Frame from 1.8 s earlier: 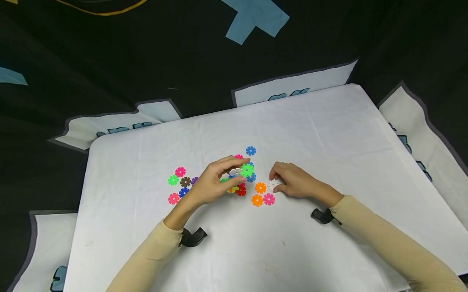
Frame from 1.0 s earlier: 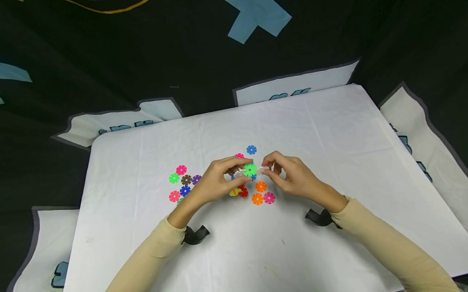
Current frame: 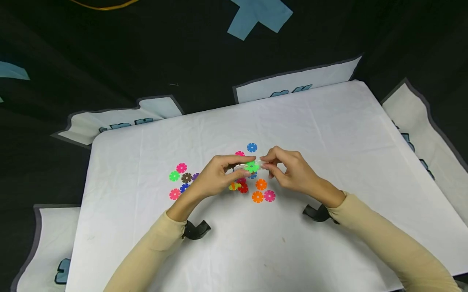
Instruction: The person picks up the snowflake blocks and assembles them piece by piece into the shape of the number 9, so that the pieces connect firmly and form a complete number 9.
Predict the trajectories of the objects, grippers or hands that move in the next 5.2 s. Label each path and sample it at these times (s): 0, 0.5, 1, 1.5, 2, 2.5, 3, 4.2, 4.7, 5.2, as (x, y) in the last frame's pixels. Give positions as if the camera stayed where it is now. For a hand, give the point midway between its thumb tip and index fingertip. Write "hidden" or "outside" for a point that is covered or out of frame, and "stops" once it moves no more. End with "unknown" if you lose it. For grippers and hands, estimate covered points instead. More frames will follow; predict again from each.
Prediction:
multicolored snowflake block chain: (239, 172) (237, 171) (240, 172) (240, 172) (241, 172) (236, 170) (240, 170) (242, 169) (240, 167) (224, 168)
white snowflake block: (262, 163) (262, 162) (264, 160) (262, 166) (264, 165) (263, 165) (264, 168) (266, 164) (264, 158) (246, 159)
left hand: (246, 167) (246, 165) (245, 166) (248, 169) (249, 169) (245, 167) (250, 169) (252, 166) (248, 162) (234, 164)
right hand: (256, 166) (258, 164) (259, 161) (257, 170) (259, 168) (256, 168) (256, 169) (258, 162) (261, 160) (252, 152)

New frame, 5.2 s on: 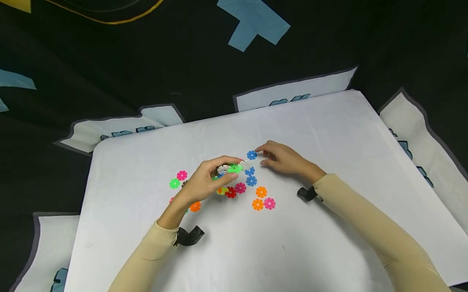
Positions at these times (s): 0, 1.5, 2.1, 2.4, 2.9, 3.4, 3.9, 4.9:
multicolored snowflake block chain: (224, 174) (243, 181) (243, 180) (242, 180) (243, 182) (234, 175) stops
blue snowflake block: (252, 155) (265, 166) (262, 165) (261, 167) (258, 171) (251, 166) (249, 173) (251, 173)
blue snowflake block: (249, 170) hidden hidden hidden hidden hidden hidden (264, 174)
left hand: (235, 171) (243, 171) (242, 172) (242, 172) (242, 173) (238, 160) (240, 173) (244, 172)
right hand: (252, 159) (257, 164) (255, 164) (254, 165) (252, 169) (254, 159) (244, 171) (261, 174)

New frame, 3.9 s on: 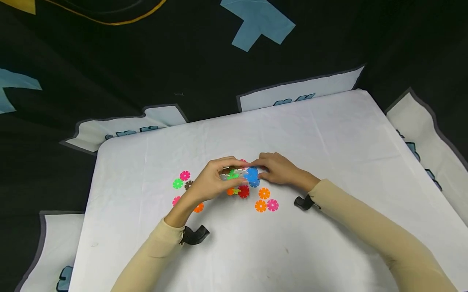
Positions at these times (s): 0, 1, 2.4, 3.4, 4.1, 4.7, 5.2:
blue snowflake block: (252, 174) (254, 175) (252, 171) (257, 168) stops
blue snowflake block: hidden (267, 176) (262, 171) (265, 169) stops
right hand: (247, 172) (264, 175) (257, 169) (262, 168) stops

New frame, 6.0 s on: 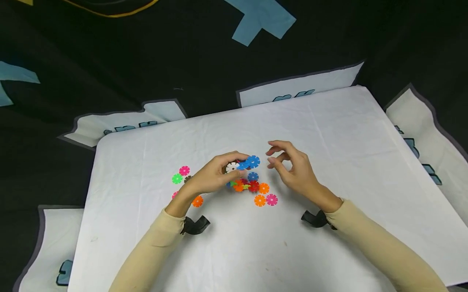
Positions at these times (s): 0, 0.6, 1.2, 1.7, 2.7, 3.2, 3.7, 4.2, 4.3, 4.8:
multicolored snowflake block chain: (236, 174) (233, 176) (242, 173) (243, 174) (244, 177) (244, 176) (220, 179) (222, 177) (222, 177) (227, 177)
blue snowflake block: (244, 165) (241, 165) (244, 166) (245, 166) (243, 160) (243, 157) (220, 165) (220, 172) (220, 172) (224, 171)
blue snowflake block: (253, 161) (250, 162) (253, 163) (252, 164) (252, 167) (248, 158) (227, 164) (228, 170) stops
blue snowflake block: (253, 177) (256, 179) (266, 166) (264, 164) (263, 169) (257, 157) (235, 164) (236, 170) (236, 170) (240, 168)
magenta snowflake block: hidden hidden hidden hidden hidden hidden (242, 159) (248, 165) (251, 164) (257, 163)
left hand: (244, 167) (243, 166) (245, 167) (245, 169) (245, 171) (242, 155) (226, 162) (233, 171) stops
right hand: (261, 156) (249, 180) (260, 161) (257, 159) (256, 167) (253, 152) (241, 164) (244, 166) (247, 165) (255, 165)

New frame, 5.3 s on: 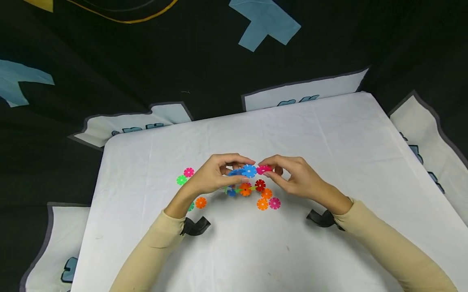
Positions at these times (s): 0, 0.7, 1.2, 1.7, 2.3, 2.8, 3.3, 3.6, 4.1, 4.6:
multicolored snowflake block chain: (235, 181) (239, 180) (239, 183) (240, 183) (238, 181) (224, 181) (239, 178) (239, 178) (241, 181) (243, 181)
blue snowflake block: (233, 174) (237, 174) (238, 172) (239, 169) (238, 169) (223, 160) (240, 165) (241, 168) stops
blue snowflake block: (241, 172) (244, 172) (243, 171) (245, 169) (245, 168) (230, 159) (246, 162) (246, 163) (247, 166) (247, 168)
blue snowflake block: (249, 171) (253, 171) (252, 173) (254, 170) (253, 169) (238, 158) (253, 160) (254, 160) (255, 167) (255, 169)
magenta snowflake block: (263, 170) (265, 169) (262, 171) (262, 167) (263, 167) (288, 154) (264, 165) (266, 163) (265, 165) (262, 166)
left hand: (245, 172) (247, 173) (247, 173) (248, 170) (249, 171) (232, 160) (245, 158) (245, 157) (250, 167) (250, 169)
right hand: (257, 172) (257, 171) (255, 173) (254, 169) (256, 170) (278, 158) (258, 167) (260, 165) (256, 167) (255, 166)

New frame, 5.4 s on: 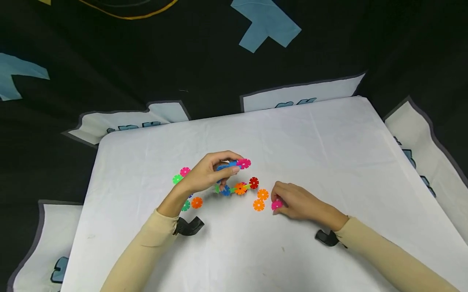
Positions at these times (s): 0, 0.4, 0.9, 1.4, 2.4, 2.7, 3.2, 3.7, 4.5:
multicolored snowflake block chain: (227, 182) (229, 181) (239, 184) (245, 182) (238, 185) (226, 185) (235, 181) (239, 183) (241, 179)
blue snowflake block: (235, 164) (239, 170) (240, 173) hidden hidden hidden hidden hidden hidden
magenta snowflake block: (244, 163) (247, 166) (250, 171) (249, 170) (248, 165) (238, 164) (237, 169) (238, 174) (243, 169)
pink snowflake block: (276, 205) (283, 178) (264, 169) (262, 170) (258, 167) (247, 166) (247, 172) (248, 175) (254, 170)
orange snowflake block: (263, 195) (263, 195) (263, 195) (263, 195) (263, 195) (263, 195) (263, 196) (270, 196) (268, 170)
left hand: (235, 167) (237, 167) (240, 167) (241, 172) (246, 165) (239, 162) (242, 174) (243, 175) (246, 171)
right hand: (268, 207) (272, 178) (257, 170) (255, 169) (253, 162) (269, 164) (254, 199) (262, 195) (260, 170)

